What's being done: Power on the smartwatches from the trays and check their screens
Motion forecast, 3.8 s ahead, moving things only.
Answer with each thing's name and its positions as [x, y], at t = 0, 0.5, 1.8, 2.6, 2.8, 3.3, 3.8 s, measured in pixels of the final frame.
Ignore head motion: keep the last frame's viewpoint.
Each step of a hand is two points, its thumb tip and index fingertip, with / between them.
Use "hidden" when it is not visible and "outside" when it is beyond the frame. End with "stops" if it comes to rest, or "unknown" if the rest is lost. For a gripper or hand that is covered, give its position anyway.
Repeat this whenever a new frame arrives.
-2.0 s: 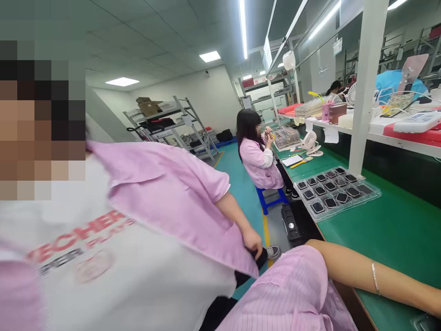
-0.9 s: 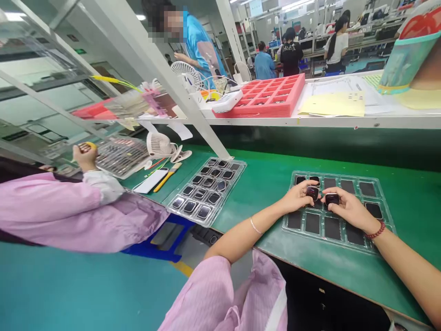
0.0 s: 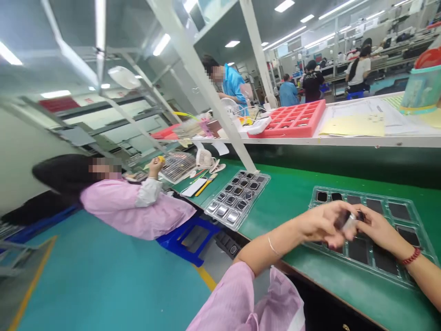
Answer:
square black smartwatch: [346, 222] [375, 329] [343, 208] [353, 210] [356, 210] [353, 206] [354, 207]
square black smartwatch: [361, 216] [361, 205] [380, 214] outside outside [406, 217] [396, 218]
left hand: [336, 239]/[355, 216] outside/[409, 329] [345, 216]/[350, 204] unknown
right hand: [351, 220]/[345, 210] [368, 199]/[356, 193] [377, 213]/[370, 205] unknown

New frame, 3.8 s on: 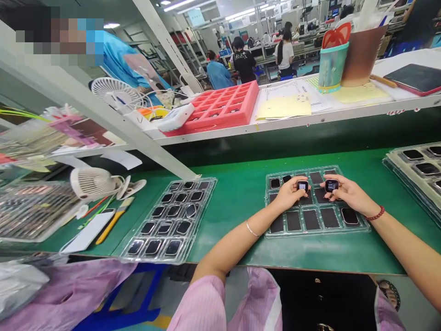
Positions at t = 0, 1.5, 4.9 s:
square black smartwatch: [302, 187] [304, 184] [304, 176]
square black smartwatch: [332, 186] [315, 183] [315, 174]
right hand: [330, 189]/[324, 176] [315, 186]/[310, 177] [329, 171]/[322, 168]

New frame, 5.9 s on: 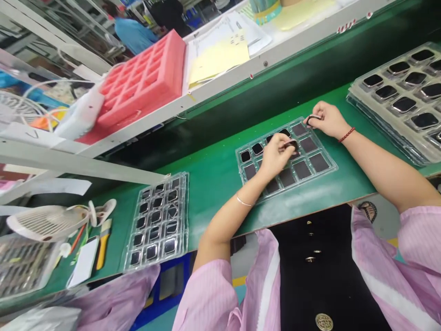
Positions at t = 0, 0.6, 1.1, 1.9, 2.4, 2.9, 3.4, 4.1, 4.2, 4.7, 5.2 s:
square black smartwatch: [321, 131] [335, 123] [361, 173] [331, 144] [262, 144] [264, 143] [265, 144] [266, 146] [266, 146] [268, 149] [269, 153]
square black smartwatch: [291, 146] [269, 141] [269, 142] [268, 144] [257, 150] [261, 151] [259, 155] [259, 158] [259, 157] [260, 159] [264, 158]
left hand: [295, 149]/[290, 144] [268, 145]/[268, 140] unknown

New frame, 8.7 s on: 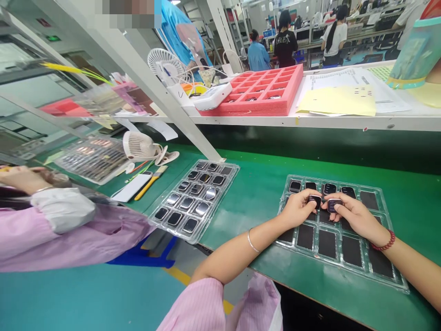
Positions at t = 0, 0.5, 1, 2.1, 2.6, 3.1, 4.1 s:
right hand: [331, 203]/[323, 199] [329, 209]/[322, 197] [329, 209]/[321, 197] [333, 212]/[324, 194] [331, 208]/[323, 196] [331, 209]/[323, 196] [332, 205]/[323, 199]

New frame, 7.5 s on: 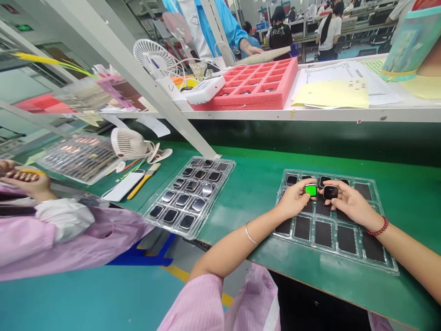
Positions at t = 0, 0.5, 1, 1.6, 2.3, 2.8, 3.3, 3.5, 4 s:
square black smartwatch: [331, 192] [331, 192] [330, 194] [337, 184] [336, 191] [336, 193] stops
square black smartwatch: [310, 190] [310, 189] [309, 191] [305, 181] [312, 191] stops
left hand: [310, 198]/[316, 181] [313, 197]/[316, 180] [313, 200]/[315, 181] [305, 178]/[313, 181] [316, 202]/[317, 182] stops
right hand: [328, 200]/[323, 185] [329, 199]/[323, 186] [328, 200]/[321, 185] [341, 181]/[323, 185] [328, 198]/[326, 184] stops

